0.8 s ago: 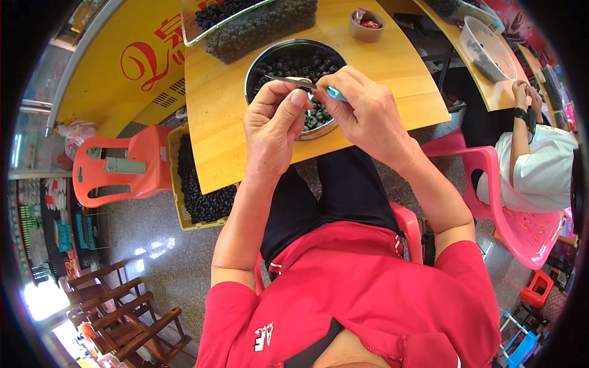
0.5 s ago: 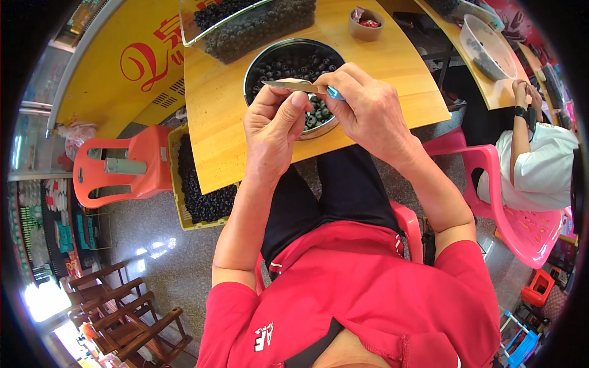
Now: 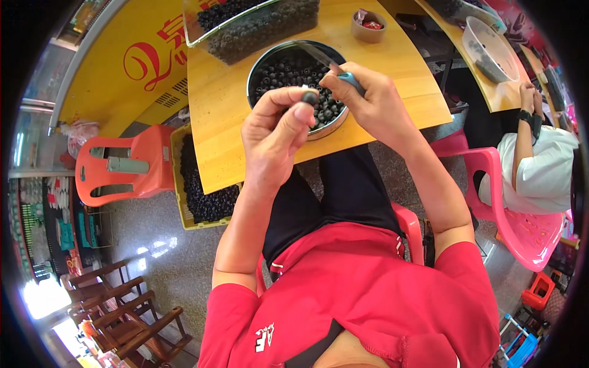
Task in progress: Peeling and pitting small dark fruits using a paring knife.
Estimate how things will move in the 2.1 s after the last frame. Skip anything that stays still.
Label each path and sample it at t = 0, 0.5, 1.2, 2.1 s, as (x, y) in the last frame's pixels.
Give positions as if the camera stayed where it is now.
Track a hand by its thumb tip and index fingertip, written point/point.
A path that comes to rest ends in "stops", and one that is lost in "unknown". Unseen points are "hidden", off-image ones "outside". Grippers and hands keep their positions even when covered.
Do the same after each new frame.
paring knife with blue handle: (336, 69) (335, 73) (368, 73) (341, 70)
left hand: (303, 106)/(308, 93) (299, 102)/(302, 86) (300, 100)/(295, 94) (319, 92)/(313, 83)
right hand: (332, 84)/(332, 81) (321, 83)/(315, 95) (357, 79)/(348, 90) (322, 77)/(318, 84)

